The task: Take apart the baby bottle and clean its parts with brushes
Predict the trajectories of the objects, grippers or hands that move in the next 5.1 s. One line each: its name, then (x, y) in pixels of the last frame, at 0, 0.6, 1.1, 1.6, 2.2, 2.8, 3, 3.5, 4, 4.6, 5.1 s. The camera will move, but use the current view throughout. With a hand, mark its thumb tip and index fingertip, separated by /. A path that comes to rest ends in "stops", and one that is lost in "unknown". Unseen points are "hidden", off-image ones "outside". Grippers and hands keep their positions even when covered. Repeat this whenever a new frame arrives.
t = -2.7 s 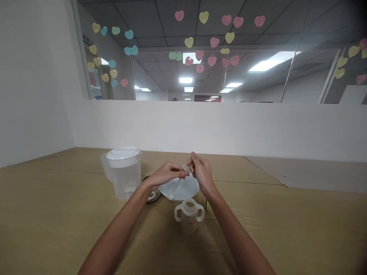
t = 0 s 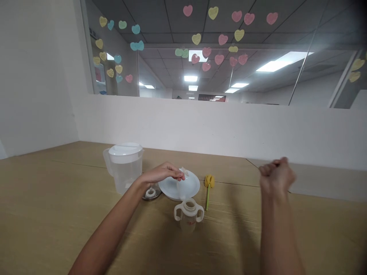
bottle straw with round disc and weighted end: (180, 181) (177, 177) (182, 179) (186, 179) (176, 179) (177, 184) (185, 187) (180, 185) (184, 175) (194, 179) (195, 182)
thin wire straw brush: (254, 165) (191, 177) (192, 180) stops
left hand: (185, 176)/(184, 182) (181, 168)/(183, 170) (186, 172)/(187, 174) (189, 172)/(189, 175) (178, 175)/(177, 178) (174, 188)/(175, 189) (180, 191)/(182, 190) (185, 178)/(185, 180) (186, 169)/(189, 167) (191, 175)/(197, 172) (192, 179)/(196, 179)
right hand: (276, 157)/(275, 166) (203, 168)/(200, 171) (199, 174)/(197, 171) (202, 163)/(200, 165) (214, 156)/(211, 157) (214, 156)/(210, 158) (213, 156)/(210, 159) (201, 163)/(199, 167) (182, 167)/(184, 159) (188, 172)/(188, 170) (189, 175)/(191, 176)

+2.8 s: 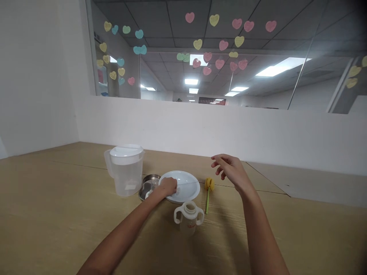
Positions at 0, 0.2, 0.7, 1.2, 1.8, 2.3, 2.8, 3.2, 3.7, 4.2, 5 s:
bottle straw with round disc and weighted end: (178, 186) (185, 189) (181, 187) (185, 177) (195, 181) (195, 184) (195, 186) (194, 194) (189, 215) stops
white screw collar with nipple: (149, 195) (149, 195) (149, 195) (149, 195) (149, 195) (149, 195) (149, 195) (149, 195) (149, 195) (148, 195) (178, 180)
left hand: (174, 190)/(175, 191) (181, 193)/(183, 192) (186, 180)/(186, 182) (187, 171)/(191, 169) (193, 177)/(198, 174) (193, 181)/(197, 181) (193, 184)/(197, 185) (185, 184)/(188, 180) (152, 190)/(152, 187) (149, 194)/(153, 191) (182, 168)/(176, 175)
right hand: (215, 158)/(211, 160) (215, 158)/(211, 161) (202, 165)/(200, 169) (184, 169)/(185, 161) (189, 173)/(189, 172) (190, 177)/(192, 178) (191, 179)/(194, 181) (189, 190)/(193, 187) (187, 211)/(192, 199) (186, 210)/(192, 195) (178, 177)/(175, 179)

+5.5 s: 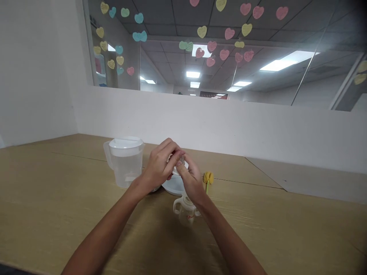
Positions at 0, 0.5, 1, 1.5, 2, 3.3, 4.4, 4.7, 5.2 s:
white screw collar with nipple: (181, 164) (180, 166) (176, 167) (196, 176) (188, 194) (190, 199) stops
left hand: (181, 151)/(181, 158) (181, 149)/(180, 157) (180, 150)/(177, 158) (186, 169)/(190, 160) (178, 209)/(177, 203) (181, 216)/(184, 210) (181, 219)/(186, 208) (181, 220)/(183, 210) (180, 220)/(182, 210)
right hand: (176, 161)/(171, 158) (174, 163)/(170, 156) (169, 164)/(166, 160) (192, 178)/(191, 177) (184, 191)/(186, 192) (186, 194)/(189, 188) (187, 184)/(198, 187) (194, 189)/(188, 186) (191, 192)/(186, 182)

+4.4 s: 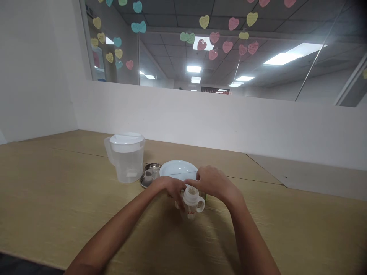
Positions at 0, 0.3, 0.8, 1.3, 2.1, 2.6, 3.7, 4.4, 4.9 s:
clear dome cap: (155, 172) (155, 172) (155, 172) (155, 172) (155, 172) (155, 172) hidden (194, 178) (191, 182)
right hand: (188, 180)/(199, 183) (195, 185)/(189, 182) (192, 188)/(187, 178) (190, 196)/(187, 181) (189, 194)/(189, 185) (186, 193)/(186, 185) (185, 180)/(194, 177) (196, 188)/(192, 173) (195, 199)/(192, 182)

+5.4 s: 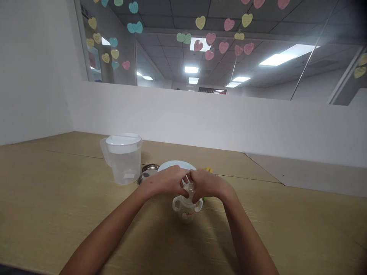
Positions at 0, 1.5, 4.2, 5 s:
clear dome cap: (188, 186) (191, 187) (195, 180) (185, 178)
left hand: (190, 199)/(190, 186) (192, 204)/(191, 184) (182, 214)/(186, 200) (181, 215)/(185, 201)
right hand: (195, 204)/(190, 187) (194, 205)/(190, 186) (197, 190)/(193, 179) (184, 180)/(182, 179)

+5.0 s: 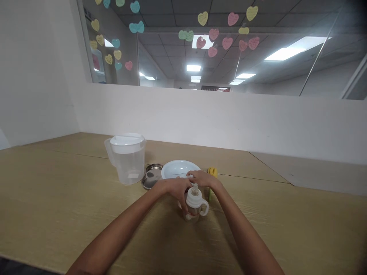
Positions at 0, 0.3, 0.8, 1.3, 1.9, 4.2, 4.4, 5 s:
bottle straw with round disc and weighted end: hidden hidden hidden hidden hidden hidden (194, 205) (190, 168)
white screw collar with nipple: (194, 196) (194, 196) (194, 196) (193, 198) (192, 198) (198, 183) (200, 181) (218, 152)
clear dome cap: (190, 178) (189, 178) (182, 175) (182, 175) hidden hidden hidden hidden
right hand: (188, 180)/(186, 178) (190, 184)/(188, 183) (194, 170)/(195, 178) (189, 197)/(192, 189) (196, 198)/(190, 191) (209, 180)/(191, 183) (210, 175)/(193, 175) (230, 152)/(217, 147)

